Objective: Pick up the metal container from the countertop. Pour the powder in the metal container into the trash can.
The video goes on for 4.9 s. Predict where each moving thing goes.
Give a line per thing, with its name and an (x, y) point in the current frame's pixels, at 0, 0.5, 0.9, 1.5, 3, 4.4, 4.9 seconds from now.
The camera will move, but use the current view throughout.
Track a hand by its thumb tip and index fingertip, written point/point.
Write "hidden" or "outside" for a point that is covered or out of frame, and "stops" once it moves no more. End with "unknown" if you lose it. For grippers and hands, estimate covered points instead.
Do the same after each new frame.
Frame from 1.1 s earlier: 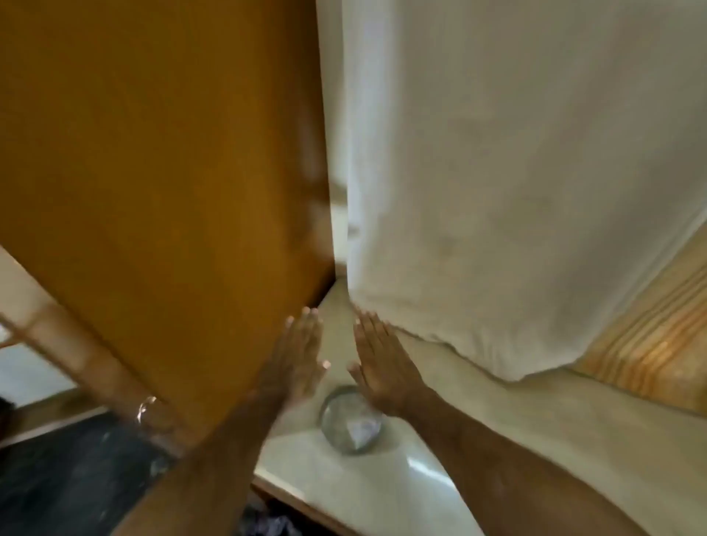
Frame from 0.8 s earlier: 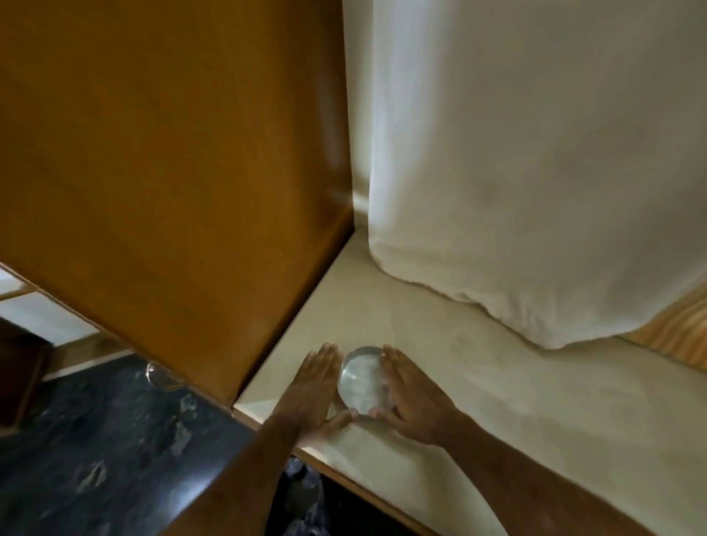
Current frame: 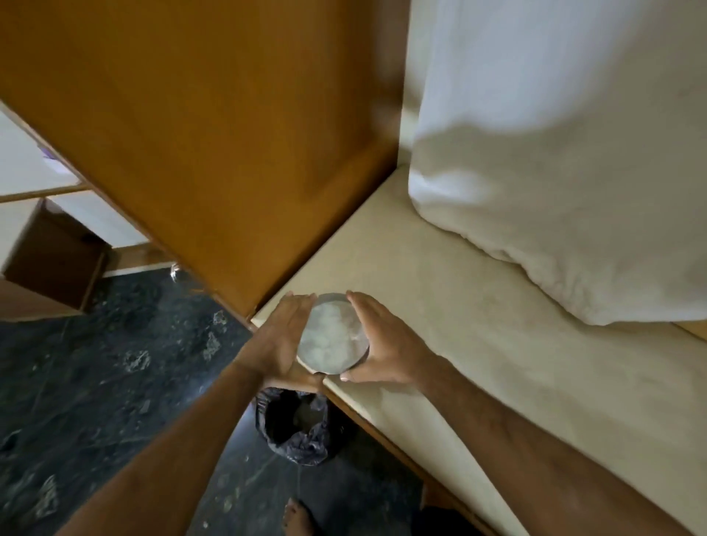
round metal container: (333, 335) (246, 439) (296, 418) (296, 407) (306, 413) (306, 411) (296, 421)
left hand: (325, 382)/(316, 308) (243, 481)/(235, 410) (290, 431)/(283, 413) (276, 401)/(285, 406) (285, 413)/(296, 413) (285, 412)/(296, 414) (287, 415)/(286, 424)
right hand: (340, 379)/(349, 291) (264, 471)/(260, 414) (310, 432)/(310, 414) (302, 404)/(313, 397) (275, 441)/(285, 402) (283, 461)/(290, 420) (309, 413)/(303, 415)

